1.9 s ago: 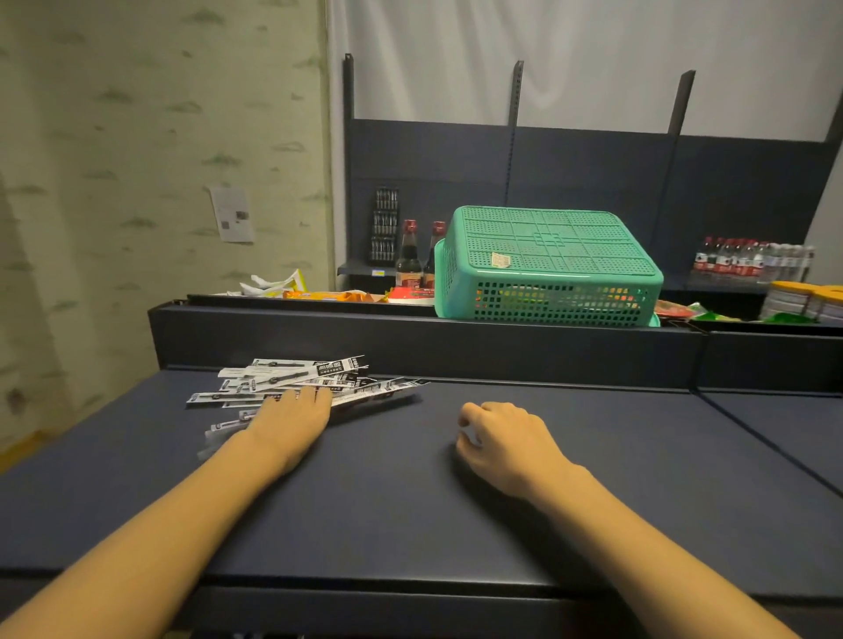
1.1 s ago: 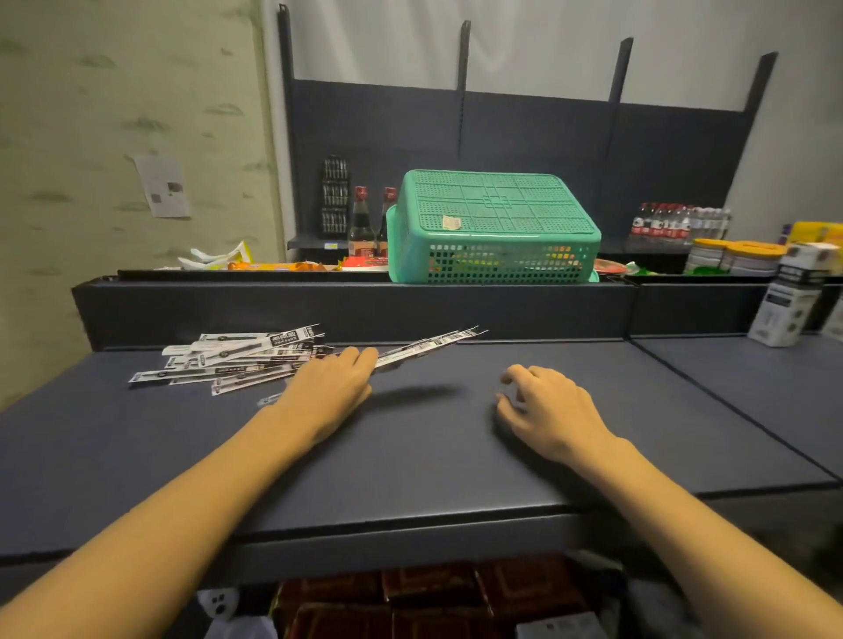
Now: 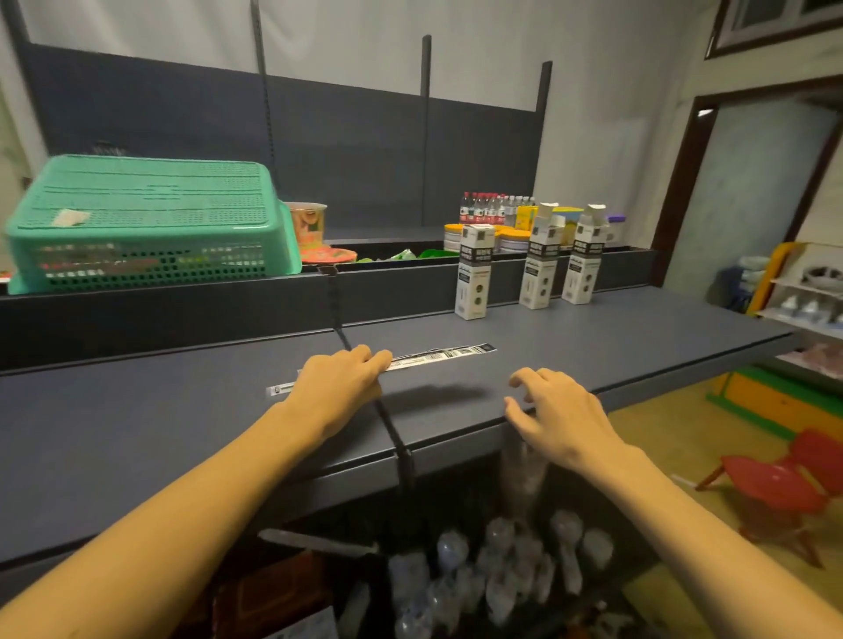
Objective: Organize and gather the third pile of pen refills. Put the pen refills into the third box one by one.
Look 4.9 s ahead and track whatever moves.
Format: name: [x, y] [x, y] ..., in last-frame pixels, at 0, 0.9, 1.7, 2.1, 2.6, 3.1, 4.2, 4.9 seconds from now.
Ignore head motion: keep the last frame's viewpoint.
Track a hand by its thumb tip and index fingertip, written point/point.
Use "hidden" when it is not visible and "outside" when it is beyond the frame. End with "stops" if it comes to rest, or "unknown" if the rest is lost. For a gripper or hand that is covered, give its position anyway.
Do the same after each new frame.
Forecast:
bunch of packaged pen refills: [382, 368] [529, 317] [557, 320] [584, 317] stops
open white and black refill box: [540, 262] [540, 262] [540, 262] [540, 262] [540, 262] [560, 261] [518, 280] [515, 279]
packaged pen refill: hidden hidden hidden hidden hidden hidden [530, 324] [557, 294]
left hand: [368, 379]/[375, 365] [520, 324]/[519, 317] [543, 330]/[539, 317] [586, 307]/[549, 305] [551, 284]/[515, 271] [562, 278]/[543, 262] [522, 306]/[497, 279] [514, 305]/[494, 276]
right hand: [502, 394]/[507, 377] [609, 325]/[611, 316] [585, 294]/[578, 285] [584, 287]/[576, 280] [588, 286]/[582, 280] [596, 291]/[588, 285] [552, 321]/[544, 323] [563, 291]/[567, 289]

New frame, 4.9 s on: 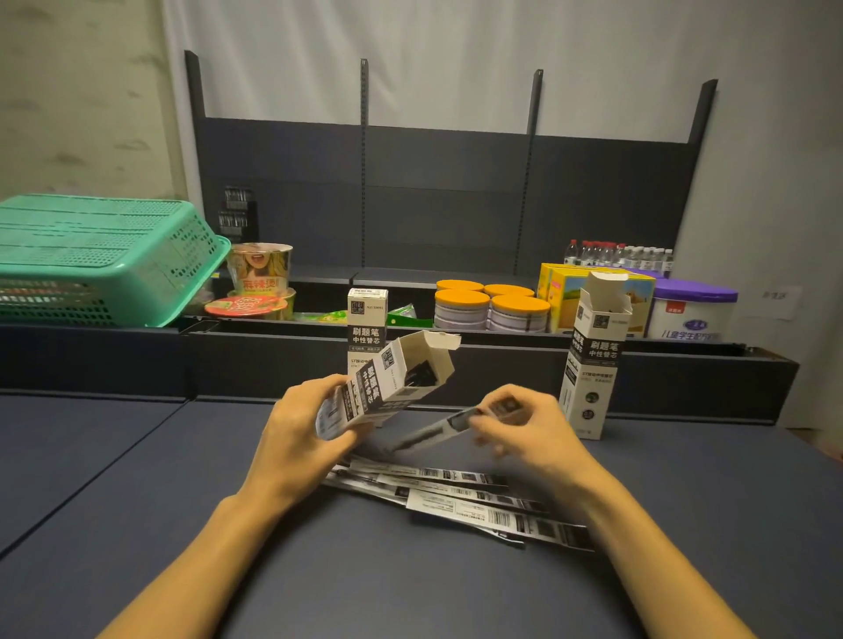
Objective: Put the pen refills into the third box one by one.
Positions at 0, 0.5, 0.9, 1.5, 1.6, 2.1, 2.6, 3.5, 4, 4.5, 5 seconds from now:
packaged pen refill: [456, 424] [514, 373] [529, 342] [456, 374] [449, 373] [452, 386] hidden hidden hidden hidden hidden
packaged pen refill: hidden hidden hidden hidden hidden hidden hidden hidden [441, 463] [445, 459] [475, 393]
right hand: [470, 421]/[476, 420] [538, 352]/[532, 352] [561, 337]/[558, 338] [486, 370]/[486, 372] [465, 381]/[469, 387] [464, 379]/[465, 368] [459, 388]/[448, 381] [469, 481]/[468, 468] [472, 469]/[474, 469] [466, 465]/[473, 468] [508, 381]/[514, 361]

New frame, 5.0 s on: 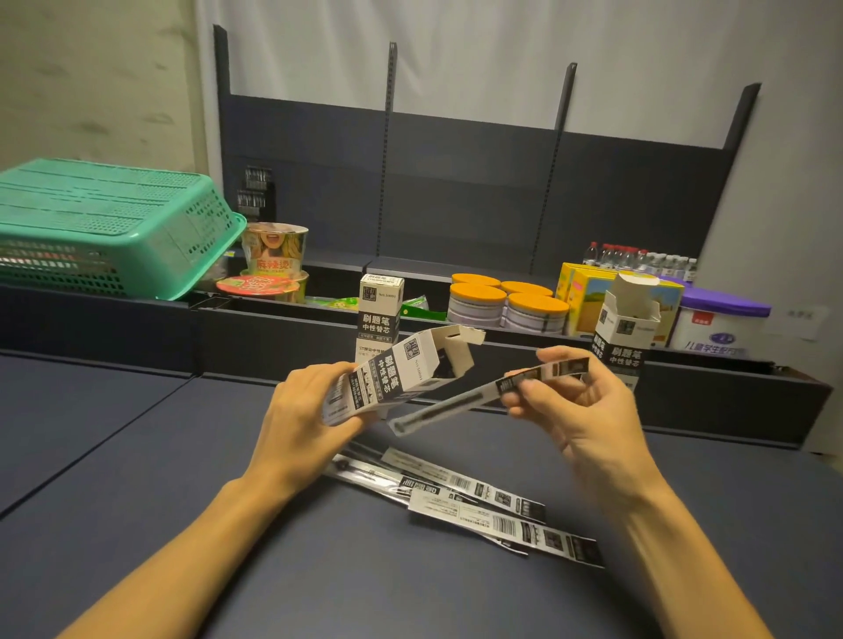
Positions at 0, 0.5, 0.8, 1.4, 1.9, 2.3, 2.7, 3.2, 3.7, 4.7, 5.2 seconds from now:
open white and black refill box: [389, 375] [382, 369] [386, 373] [388, 377] [394, 380] [398, 385] [401, 393] [390, 378] stops
packaged pen refill: [489, 393] [562, 354] [551, 347] [510, 359] [461, 371] [462, 378] hidden hidden hidden hidden hidden
packaged pen refill: [462, 484] [462, 484] [462, 484] [462, 484] [462, 484] [462, 484] [462, 484] [462, 484] [459, 484] [483, 401] [564, 351]
right hand: [527, 383]/[533, 362] [596, 346]/[599, 339] [585, 345]/[583, 339] [551, 358]/[561, 358] [505, 372]/[521, 358] [471, 391]/[467, 376] [470, 406]/[457, 409] [492, 457]/[492, 445] [491, 502]/[510, 495] [509, 400]/[508, 373] [593, 346]/[593, 339]

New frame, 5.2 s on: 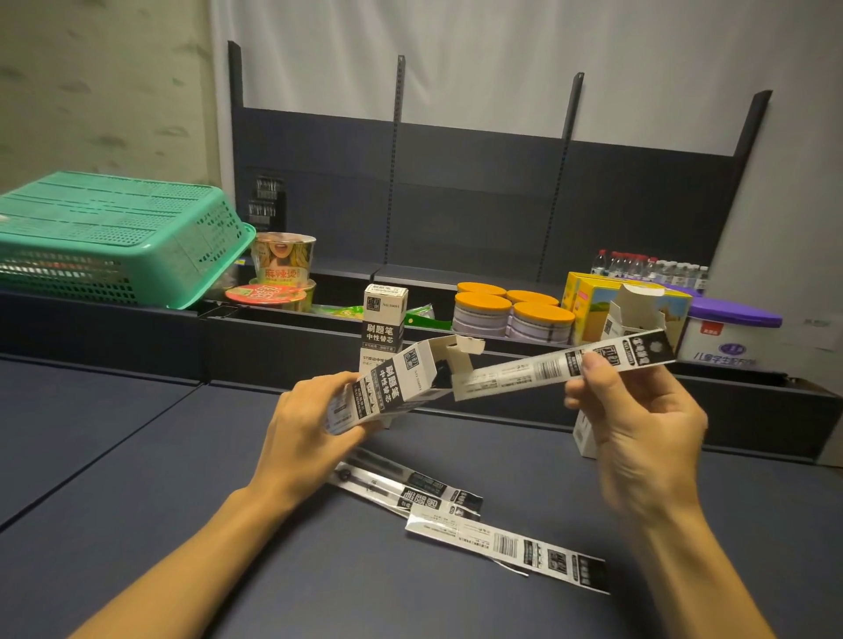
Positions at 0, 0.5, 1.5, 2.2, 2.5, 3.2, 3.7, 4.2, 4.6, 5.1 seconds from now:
open white and black refill box: [390, 383] [393, 386] [399, 393] [403, 397] [396, 387] [394, 387] [393, 386] [392, 385] [393, 388] [398, 392]
packaged pen refill: [562, 365] [555, 363] [467, 389] hidden hidden hidden hidden hidden hidden hidden
packaged pen refill: [504, 544] [504, 544] [504, 544] [504, 544] [504, 544] [503, 551] [478, 425] [568, 370] [559, 362] [474, 386]
right hand: [594, 359]/[594, 352] [586, 359]/[588, 356] [494, 392]/[494, 386] [469, 412]/[458, 409] [489, 399]/[488, 394] [536, 579]/[536, 554] [502, 435]/[503, 413] [610, 356]/[596, 353] [589, 359]/[589, 353] [487, 386]/[488, 391]

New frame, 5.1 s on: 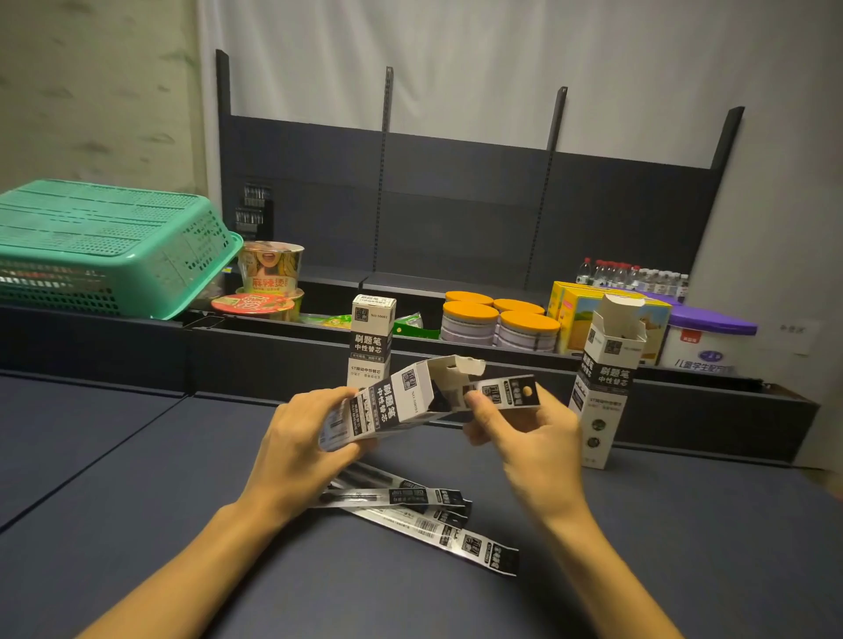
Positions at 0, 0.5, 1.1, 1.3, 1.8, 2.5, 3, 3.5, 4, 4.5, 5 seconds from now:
packaged pen refill: [386, 497] [386, 497] [386, 497] [386, 497] [386, 497] [386, 497] [386, 497] [385, 496] [461, 432] [541, 371] [534, 370]
right hand: [473, 396]/[475, 401] [459, 405]/[469, 421] [455, 412]/[451, 407] [466, 404]/[467, 396] [466, 410]/[457, 409] [451, 413]/[443, 425] [463, 413]/[449, 403] [421, 493]/[425, 486] [484, 409]/[488, 415] [581, 362]/[572, 366] [568, 368]/[567, 364]

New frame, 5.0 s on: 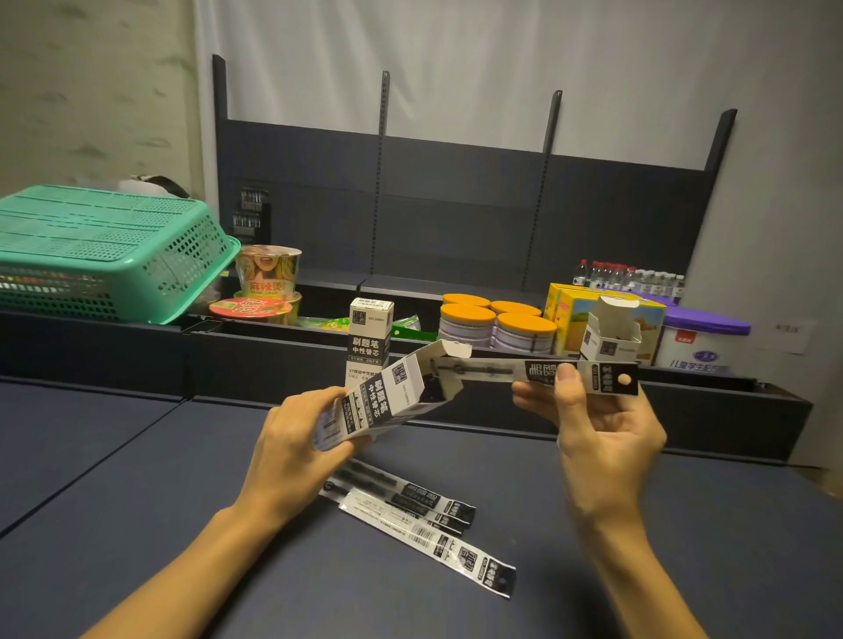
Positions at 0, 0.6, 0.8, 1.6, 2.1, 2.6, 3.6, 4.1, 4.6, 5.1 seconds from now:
open white and black refill box: [378, 397] [383, 405] [383, 403] [388, 408] [395, 420] [393, 416] [383, 404] [376, 400] [368, 393] [370, 396]
packaged pen refill: [529, 372] [459, 399] [455, 397] [447, 406] hidden hidden hidden hidden hidden hidden
packaged pen refill: [410, 490] [410, 490] [410, 490] [410, 490] [410, 490] [410, 490] [410, 490] [418, 468] [479, 423] [540, 374]
right hand: [563, 369]/[562, 365] [478, 394]/[482, 404] [471, 398]/[481, 395] [460, 414]/[459, 403] [450, 425]/[437, 404] [458, 426]/[445, 411] [453, 466]/[460, 460] [452, 473]/[461, 473] [508, 394]/[505, 406] [585, 363]/[577, 362]

